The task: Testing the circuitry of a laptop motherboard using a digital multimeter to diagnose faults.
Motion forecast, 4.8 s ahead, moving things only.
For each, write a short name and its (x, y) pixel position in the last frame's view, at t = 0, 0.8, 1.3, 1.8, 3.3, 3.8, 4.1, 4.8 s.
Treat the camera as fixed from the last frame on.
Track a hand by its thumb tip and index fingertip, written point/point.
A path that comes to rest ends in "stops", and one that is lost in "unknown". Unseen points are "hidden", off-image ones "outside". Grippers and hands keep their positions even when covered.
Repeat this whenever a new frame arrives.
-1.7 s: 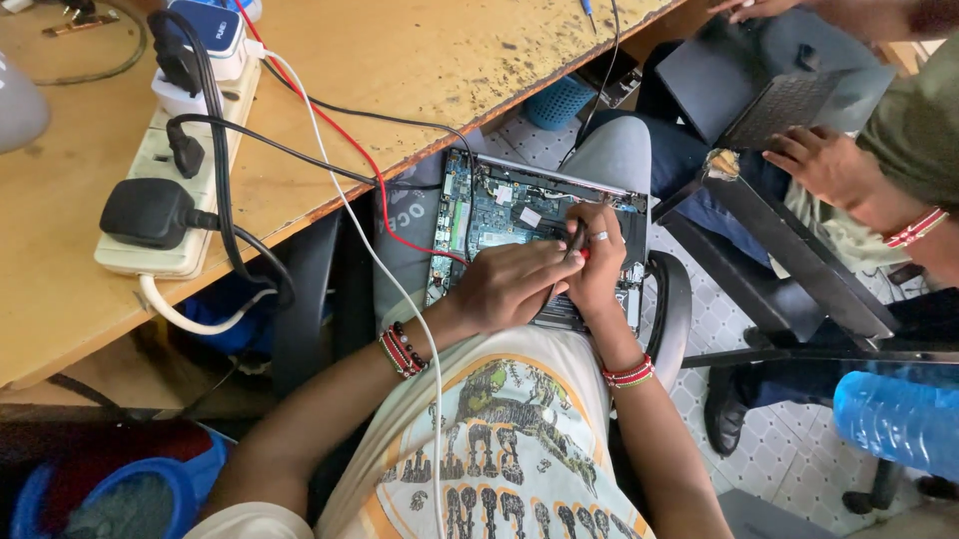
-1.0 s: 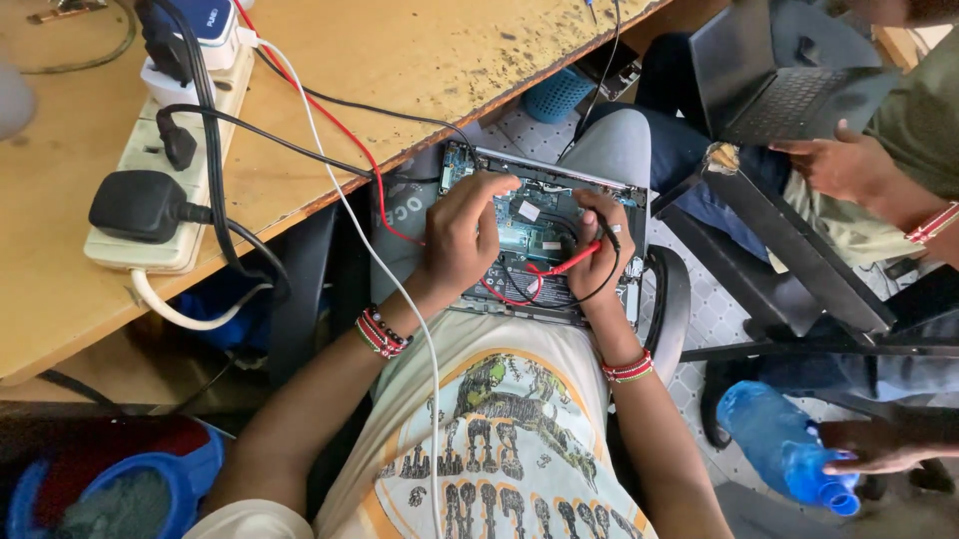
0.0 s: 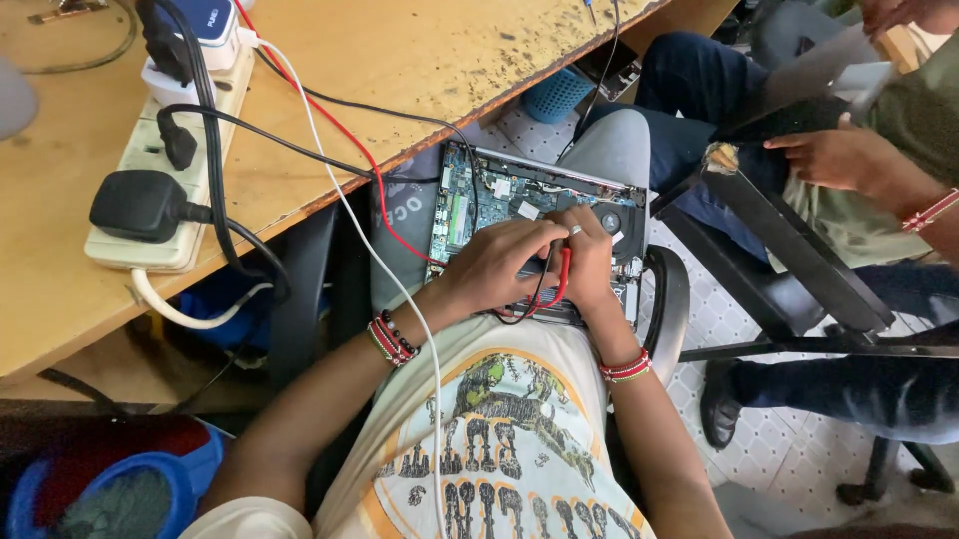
red multimeter probe: (565, 264) (545, 235) (544, 232) (542, 243) stops
black multimeter probe: (550, 258) (518, 259) (517, 259) (524, 252) (519, 262) (519, 260) (518, 261) (529, 247)
left hand: (564, 277)/(571, 233) (542, 241)/(552, 224) (542, 237)/(552, 221) (550, 242)/(557, 222) (548, 247)/(558, 244) (548, 243)/(558, 235) (543, 239)/(552, 232) (544, 240)/(556, 226)
right hand: (548, 237)/(546, 228) (541, 228)/(545, 205) (546, 235)/(542, 203) (546, 237)/(541, 209) (547, 228)/(541, 215) (546, 227)/(539, 215) (543, 226)/(542, 209) (546, 231)/(543, 208)

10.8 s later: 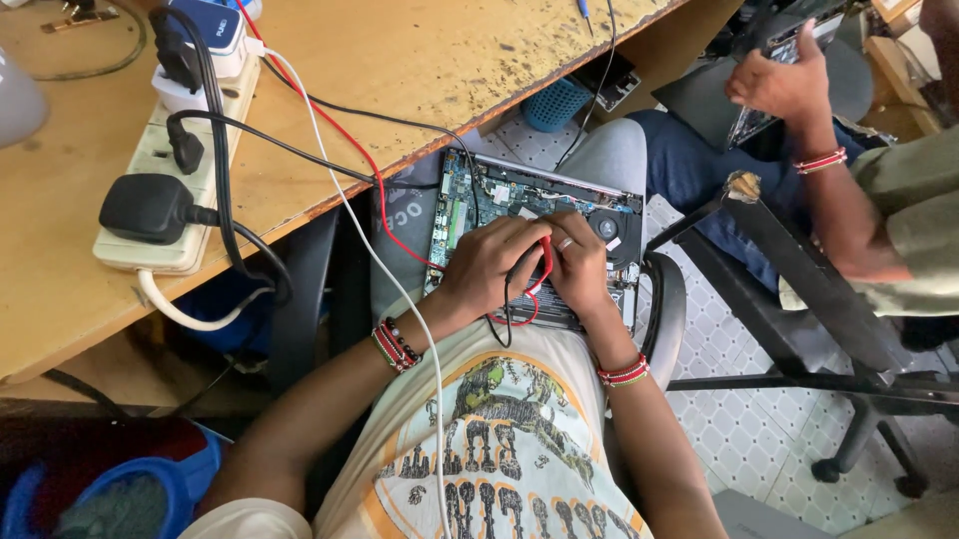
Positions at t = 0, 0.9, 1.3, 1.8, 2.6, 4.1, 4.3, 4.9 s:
red multimeter probe: (545, 252) (535, 246) (564, 255) (566, 206) (569, 211) stops
black multimeter probe: (527, 253) (519, 253) (549, 244) (518, 243) (523, 232) (513, 231) stops
left hand: (544, 246)/(554, 233) (532, 237)/(545, 223) (530, 242)/(541, 228) (531, 229)/(544, 210) (533, 229)/(536, 212) (528, 229)/(517, 248) stops
right hand: (538, 234)/(535, 228) (536, 238)/(540, 209) (540, 247)/(544, 233) (560, 219)/(554, 210) (567, 218)/(564, 205) (558, 219)/(565, 218) stops

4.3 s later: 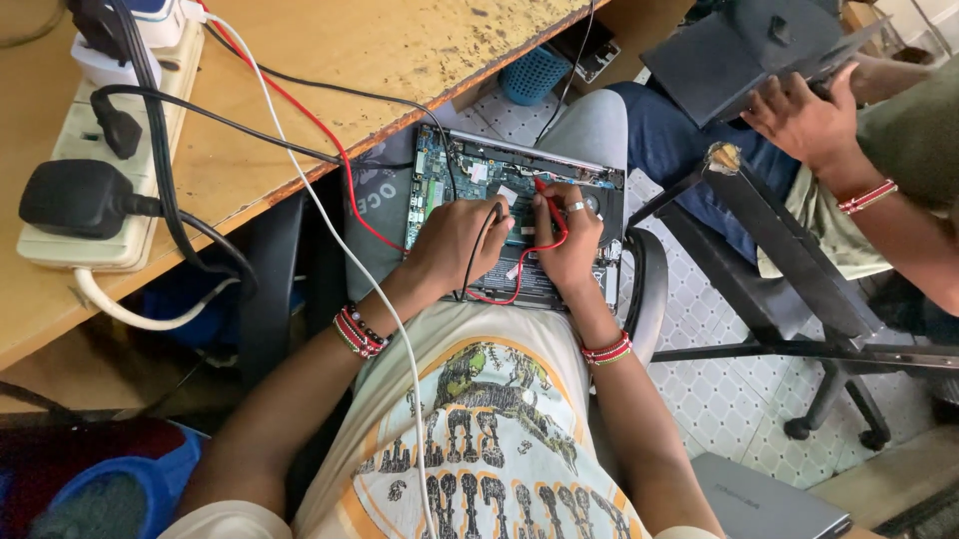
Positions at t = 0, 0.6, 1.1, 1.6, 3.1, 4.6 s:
red multimeter probe: (545, 195) (544, 192) (545, 193) (543, 192) (541, 195) (569, 211)
black multimeter probe: (493, 214) (490, 208) (443, 187) (455, 211) (493, 226) (523, 236)
left hand: (507, 212)/(491, 235) (508, 208)/(492, 229) (462, 191)/(440, 218) (464, 216)/(444, 236) (492, 224)/(482, 238) (520, 241)/(526, 238)
right hand: (538, 197)/(544, 197) (539, 197)/(545, 197) (538, 197)/(543, 196) (536, 196)/(543, 195) (538, 194)/(538, 191) (566, 212)/(567, 209)

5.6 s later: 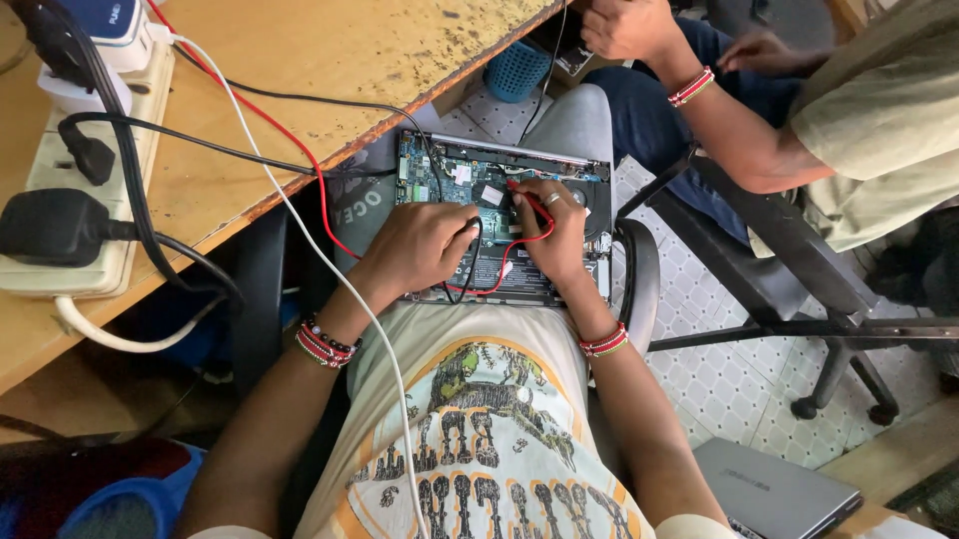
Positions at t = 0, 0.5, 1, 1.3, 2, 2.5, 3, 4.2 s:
left hand: (471, 225)/(488, 198) (469, 225)/(486, 199) (470, 227)/(484, 205) (471, 224)/(479, 218) (470, 223)/(485, 203) stops

